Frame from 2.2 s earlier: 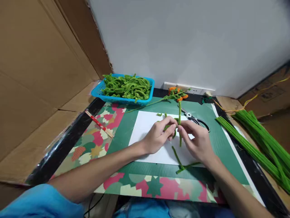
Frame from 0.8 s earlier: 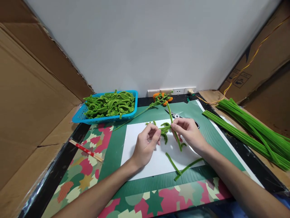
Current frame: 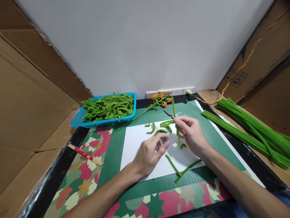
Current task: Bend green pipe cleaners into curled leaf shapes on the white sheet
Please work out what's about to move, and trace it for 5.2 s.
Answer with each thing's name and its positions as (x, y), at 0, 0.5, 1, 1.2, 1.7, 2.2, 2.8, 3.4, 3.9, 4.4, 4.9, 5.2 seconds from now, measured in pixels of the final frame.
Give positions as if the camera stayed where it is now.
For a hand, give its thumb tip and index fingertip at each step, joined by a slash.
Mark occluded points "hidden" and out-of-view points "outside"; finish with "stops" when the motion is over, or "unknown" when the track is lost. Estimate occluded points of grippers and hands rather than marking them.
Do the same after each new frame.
green pipe cleaner with a looped middle: (174, 122) (166, 127) (162, 130) (161, 129) (160, 130) (164, 131) (164, 131) (162, 132) (162, 133) (161, 134) stops
left hand: (168, 143)/(168, 140) (159, 130)/(158, 136) (158, 130)/(159, 136) (161, 132)/(162, 142) (162, 132)/(160, 139) (164, 138)/(163, 145) (165, 138)/(164, 145) (165, 134)/(165, 137) (165, 135)/(167, 140) (163, 133)/(163, 139) (161, 131)/(161, 134) (163, 133)/(162, 136)
right hand: (173, 120)/(174, 126) (167, 127)/(167, 133) (160, 136)/(163, 142) (160, 136)/(163, 143) (160, 137)/(165, 141) (162, 138)/(166, 137) (163, 134)/(166, 138) (165, 129)/(167, 126) (164, 132)/(166, 128) (164, 135)/(164, 135) (162, 134)/(162, 131) (162, 135)/(161, 135)

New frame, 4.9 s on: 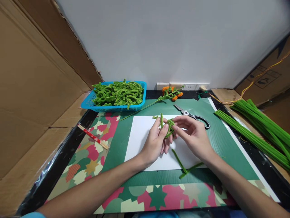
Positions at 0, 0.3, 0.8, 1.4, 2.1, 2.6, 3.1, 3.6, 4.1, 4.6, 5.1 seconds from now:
left hand: (171, 123)/(169, 126) (173, 125)/(171, 129) (173, 124)/(172, 129) (174, 126)/(172, 129) (177, 127)/(173, 128) (177, 128)/(175, 134) (176, 127)/(175, 134) (175, 128)/(172, 133) (175, 127)/(171, 133) (177, 125)/(172, 129) (179, 130)/(173, 133)
right hand: (172, 126)/(172, 123) (172, 127)/(170, 127) (173, 126)/(172, 123) (175, 127)/(173, 122) (177, 124)/(171, 119) (181, 125)/(173, 124) (180, 126)/(174, 128) (178, 128)/(174, 129) (176, 130)/(176, 134) (179, 127)/(176, 128) (180, 130)/(176, 132)

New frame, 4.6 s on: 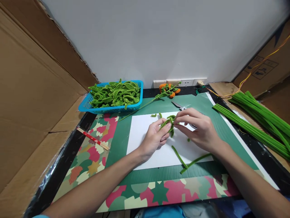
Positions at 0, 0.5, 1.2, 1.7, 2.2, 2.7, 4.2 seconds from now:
left hand: (174, 122)/(171, 127) (177, 127)/(171, 130) (176, 127)/(171, 130) (175, 126)/(170, 129) (176, 126)/(171, 130) (180, 130)/(177, 132) (174, 124)/(169, 127)
right hand: (177, 124)/(174, 125) (178, 127)/(174, 129) (178, 127)/(173, 130) (177, 127)/(173, 130) (179, 129)/(174, 131) (177, 125)/(177, 128) (177, 128)/(167, 124)

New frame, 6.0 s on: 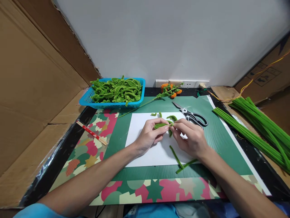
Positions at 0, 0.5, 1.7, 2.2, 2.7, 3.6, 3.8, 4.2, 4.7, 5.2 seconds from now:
green pipe cleaner with a looped middle: (163, 125) (164, 124) (164, 126) (166, 128) (166, 126) (166, 126) (167, 126) (166, 127) (171, 123) (168, 121)
left hand: (172, 127)/(169, 128) (172, 125)/(170, 127) (172, 126)/(171, 126) (172, 129)/(173, 130) (170, 127)/(171, 127) (170, 128)/(172, 126) (174, 127)/(173, 133) (173, 127)/(168, 133) (174, 124)/(172, 130) (173, 129)/(167, 139)
right hand: (174, 128)/(171, 132) (170, 125)/(172, 130) (171, 120)/(177, 134) (172, 121)/(182, 135) (172, 121)/(176, 128) (173, 124)/(177, 134) (175, 125)/(175, 132) (172, 123)/(179, 135) (174, 120)/(178, 130) (172, 123)/(176, 134)

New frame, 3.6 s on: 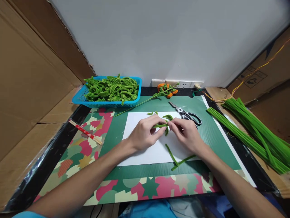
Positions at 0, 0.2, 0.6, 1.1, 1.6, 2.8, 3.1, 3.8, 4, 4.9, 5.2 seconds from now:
green pipe cleaner with a looped middle: (162, 125) (163, 126) (162, 126) (167, 122) (164, 121) (165, 120) (167, 119) (164, 119) (160, 124) (167, 122) (165, 123)
left hand: (165, 127)/(168, 125) (170, 126)/(169, 132) (169, 126)/(164, 132) (170, 123)/(168, 129) (169, 128)/(163, 138) (162, 127)/(165, 131) (169, 123)/(167, 130) (162, 125)/(164, 127) (167, 126)/(167, 125) (172, 125)/(169, 134) (173, 129)/(165, 138)
right hand: (169, 123)/(173, 133) (171, 124)/(171, 131) (168, 122)/(174, 134) (169, 120)/(173, 129) (168, 122)/(172, 133) (167, 120)/(171, 132) (171, 121)/(172, 129) (166, 120)/(170, 128) (170, 120)/(169, 125) (170, 116)/(180, 128) (166, 120)/(175, 134)

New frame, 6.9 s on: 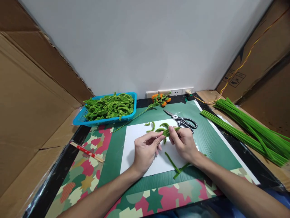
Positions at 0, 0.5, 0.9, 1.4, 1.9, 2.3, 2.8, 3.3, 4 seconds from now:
left hand: (165, 137)/(165, 134) (165, 136)/(164, 135) (166, 135)/(166, 138) (168, 137)/(165, 141) (168, 135)/(163, 142) (166, 133)/(162, 141) (165, 134)/(159, 144) stops
right hand: (169, 128)/(173, 144) (169, 128)/(172, 145) (165, 130)/(169, 139) (166, 129)/(163, 132) (164, 131)/(159, 127) (164, 132)/(158, 129) (165, 130)/(160, 127) (166, 128)/(163, 126) (166, 129)/(163, 129)

